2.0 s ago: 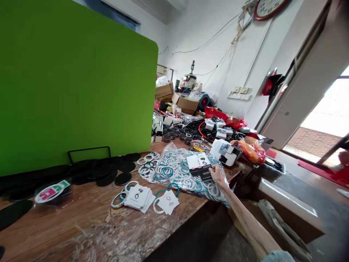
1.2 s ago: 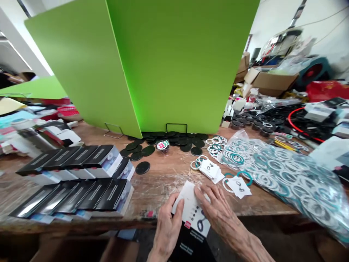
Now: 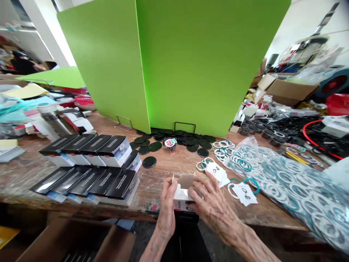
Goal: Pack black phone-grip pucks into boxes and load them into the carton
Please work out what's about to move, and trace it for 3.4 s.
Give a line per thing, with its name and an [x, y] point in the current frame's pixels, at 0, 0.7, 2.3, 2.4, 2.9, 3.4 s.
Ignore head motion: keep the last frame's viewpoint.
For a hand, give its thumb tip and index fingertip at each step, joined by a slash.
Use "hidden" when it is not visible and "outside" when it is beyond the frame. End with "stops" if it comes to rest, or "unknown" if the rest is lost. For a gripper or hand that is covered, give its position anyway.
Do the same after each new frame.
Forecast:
black and white product box: [184, 196] [188, 198] [178, 185] [173, 185] [167, 198] [167, 193]
plastic-wrapped phone grip: [171, 144] [171, 144] [171, 144] [171, 144] [171, 144] [189, 168]
left hand: [177, 183]/[178, 184] [181, 204]/[181, 191] [174, 200]/[157, 176] [171, 199]/[151, 176] [161, 208]/[153, 186] [160, 207]/[157, 177]
right hand: [194, 199]/[188, 194] [197, 193]/[194, 178] [188, 186]/[182, 185] [184, 178]/[178, 180] [168, 153]/[165, 142] [190, 174]/[183, 158]

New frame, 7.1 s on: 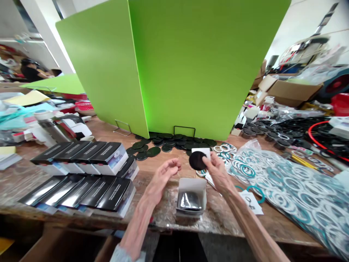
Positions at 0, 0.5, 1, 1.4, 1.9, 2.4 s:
left hand: [181, 170]/[180, 164] [185, 203]/[182, 188] [184, 204]/[177, 188] [183, 202]/[180, 187] [183, 211]/[187, 196] [180, 213]/[187, 204]
right hand: [203, 158]/[203, 156] [202, 197]/[188, 192] [201, 207]/[194, 193] [204, 201]/[201, 188] [201, 212]/[194, 197] [203, 217]/[193, 201]

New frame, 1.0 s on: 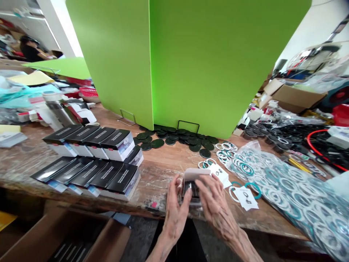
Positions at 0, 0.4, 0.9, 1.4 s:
left hand: [188, 191]/[181, 177] [187, 189]/[185, 175] [187, 197]/[191, 184] [183, 199]/[191, 191]
right hand: [205, 194]/[198, 181] [206, 190]/[205, 179] [203, 200]/[198, 185] [205, 204]/[197, 189]

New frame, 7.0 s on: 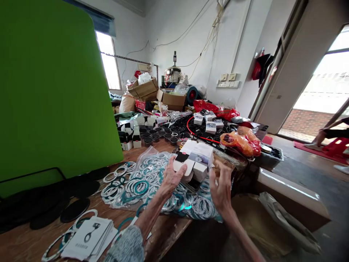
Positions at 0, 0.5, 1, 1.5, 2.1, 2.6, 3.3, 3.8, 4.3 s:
thick stack of flat boxes: [194, 160] [183, 164] [172, 177] [173, 174] [174, 174] [172, 174] [170, 174] [170, 180] [160, 186]
thin bundle of flat boxes: hidden hidden hidden hidden hidden hidden hidden [191, 191] [194, 207]
left hand: [187, 162]/[177, 155] [172, 161]/[166, 160] [159, 164]/[160, 170] [173, 169]/[172, 161] [176, 167]/[176, 160] [175, 166]/[175, 160] [192, 165]/[184, 154] [190, 166]/[180, 155] [175, 165]/[173, 161]
right hand: [211, 170]/[213, 159] [198, 153]/[199, 150] [172, 147]/[167, 147] [188, 193]/[189, 181] [177, 197]/[184, 182] [177, 190]/[182, 181] [183, 179]/[182, 180] [195, 207]/[205, 197] [208, 236]/[204, 214]

